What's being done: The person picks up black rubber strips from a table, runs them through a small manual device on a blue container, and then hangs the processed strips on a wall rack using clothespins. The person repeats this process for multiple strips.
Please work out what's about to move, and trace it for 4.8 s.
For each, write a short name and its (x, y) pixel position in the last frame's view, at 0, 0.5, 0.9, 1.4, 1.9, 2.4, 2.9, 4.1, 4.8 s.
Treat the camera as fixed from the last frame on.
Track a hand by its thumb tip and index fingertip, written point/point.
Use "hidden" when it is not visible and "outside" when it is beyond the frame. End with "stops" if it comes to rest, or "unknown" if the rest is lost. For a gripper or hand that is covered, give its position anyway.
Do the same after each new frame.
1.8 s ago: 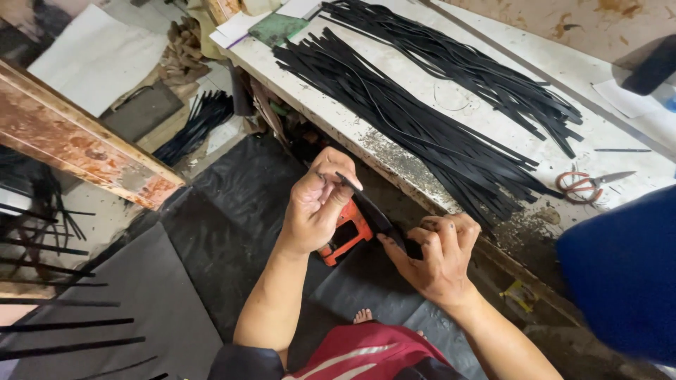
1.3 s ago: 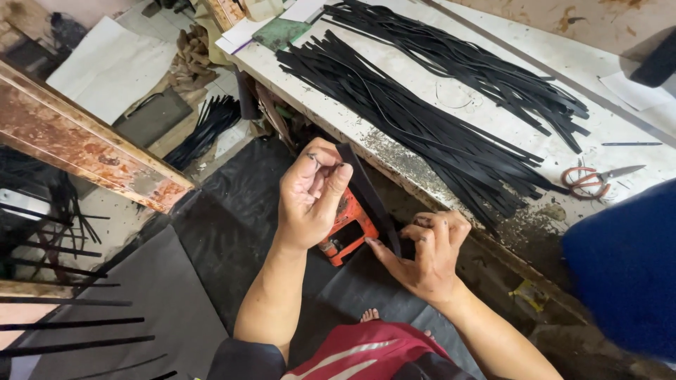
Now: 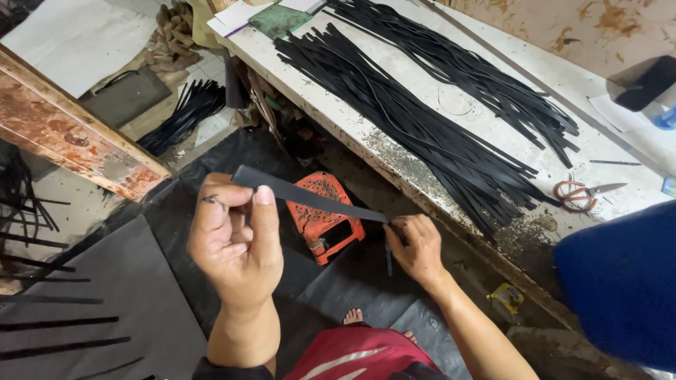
black rubber strip: (375, 216) (374, 169) (339, 99) outside outside outside outside outside outside
left hand: (261, 194)/(260, 202) (223, 205)/(221, 214) (212, 199)/(212, 209) (201, 153)/(204, 163) (178, 102)/(187, 113) (159, 44)/(168, 55) (152, 25)/(159, 34) unknown
right hand: (386, 226)/(394, 228) (398, 173)/(405, 181) (356, 100)/(362, 109) outside/(313, 1) outside outside outside outside outside

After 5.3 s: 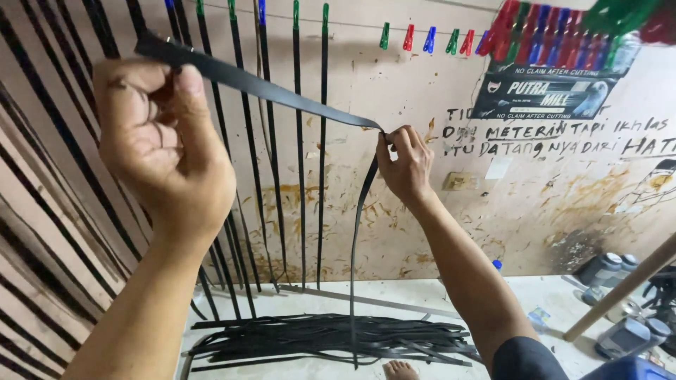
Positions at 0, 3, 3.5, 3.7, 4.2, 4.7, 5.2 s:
black rubber strip: (364, 122) (370, 113) (358, 121) (355, 126) (358, 161) stops
green clothespin: (384, 37) hidden hidden hidden hidden (370, 27) (370, 27)
left hand: (181, 74)/(183, 88) (360, 98)/(356, 75) (357, 137)/(352, 118) (357, 150)/(352, 130) (365, 203)/(366, 177) (372, 262)/(372, 231) (367, 293)/(365, 254)

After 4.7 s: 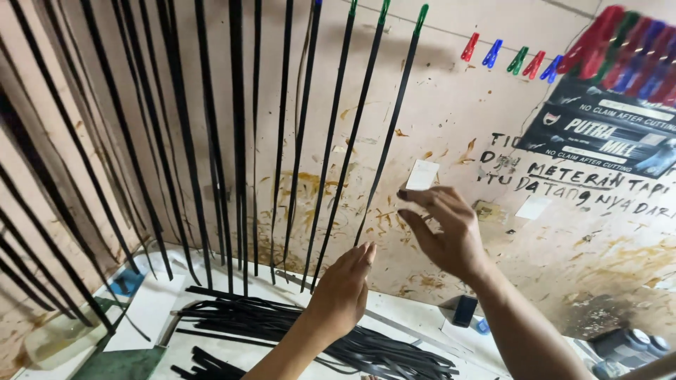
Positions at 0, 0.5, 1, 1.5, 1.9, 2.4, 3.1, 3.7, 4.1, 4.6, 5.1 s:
left hand: (364, 277)/(373, 244) (346, 312)/(355, 268) outside/(354, 308) outside/(383, 346) outside/(417, 358) outside/(411, 359) outside outside outside outside outside
right hand: (401, 211)/(403, 195) (397, 265)/(397, 248) outside unknown

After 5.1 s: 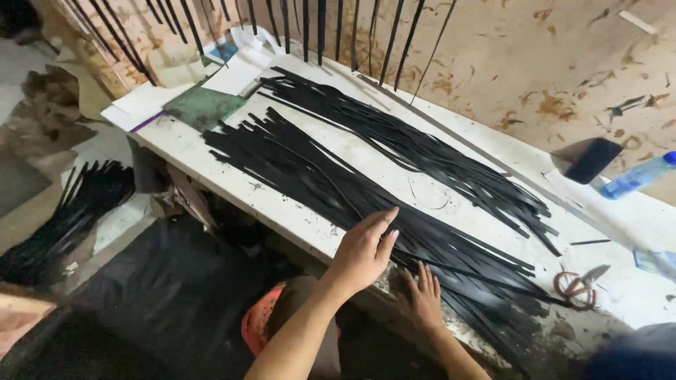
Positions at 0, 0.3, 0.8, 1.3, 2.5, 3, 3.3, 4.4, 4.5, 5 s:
black rubber strip: hidden hidden hidden hidden hidden hidden hidden (494, 236) (519, 231) (567, 208)
left hand: (397, 235)/(398, 211) (430, 261)/(430, 231) (402, 283)/(400, 251) (390, 314)/(393, 278) (426, 297)/(431, 264) (448, 314)/(451, 279) (461, 271)/(466, 246) (502, 219)/(510, 198) (517, 221)/(523, 204) (582, 203)/(585, 169)
right hand: (399, 299)/(407, 271) (407, 317)/(408, 292) (405, 318)/(408, 289) (400, 324)/(407, 287) (398, 327)/(407, 288) outside/(385, 376) (408, 353)/(416, 359) (478, 229)/(475, 232) (509, 222)/(504, 226) (516, 260)/(522, 248)

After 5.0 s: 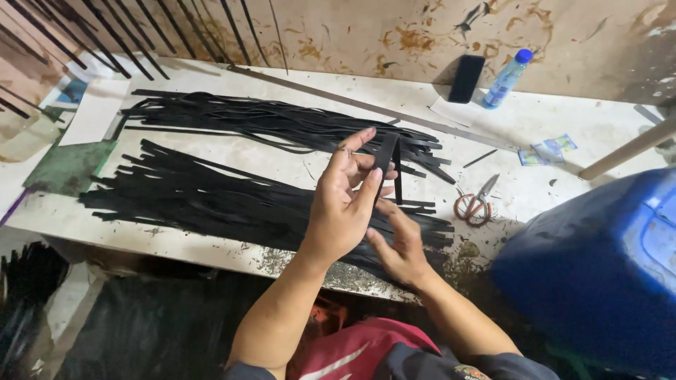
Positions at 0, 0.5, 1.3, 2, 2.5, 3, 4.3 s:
black rubber strip: (384, 169) (421, 241) (445, 237) (513, 240) (642, 211) (663, 235) outside
left hand: (375, 172)/(371, 134) (433, 206)/(436, 186) (479, 252)/(477, 244) (647, 277)/(648, 275) outside outside outside
right hand: (371, 228)/(373, 213) (422, 217)/(416, 237) (514, 289)/(500, 287) outside outside outside outside

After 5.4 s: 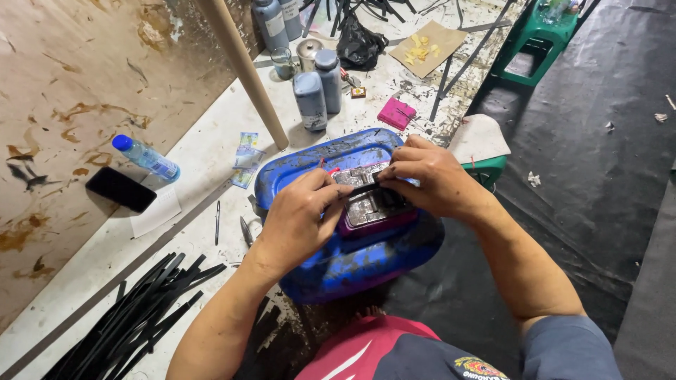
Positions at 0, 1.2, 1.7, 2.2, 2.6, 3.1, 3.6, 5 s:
black rubber strip: (255, 206) (256, 202) (257, 198) (258, 197) (259, 197) (264, 200) (272, 204) (297, 204)
left hand: (345, 198)/(351, 196) (378, 186)/(384, 189) (374, 187)/(377, 191) (374, 186)/(376, 192) (373, 186)/(379, 192) (372, 187)/(379, 187) stops
right hand: (380, 182)/(386, 181) (400, 180)/(405, 182) (414, 180)/(418, 180) (404, 178)/(408, 181) (397, 180)/(400, 181) (415, 177)/(416, 178) (425, 176)/(427, 177) (411, 178)/(412, 180)

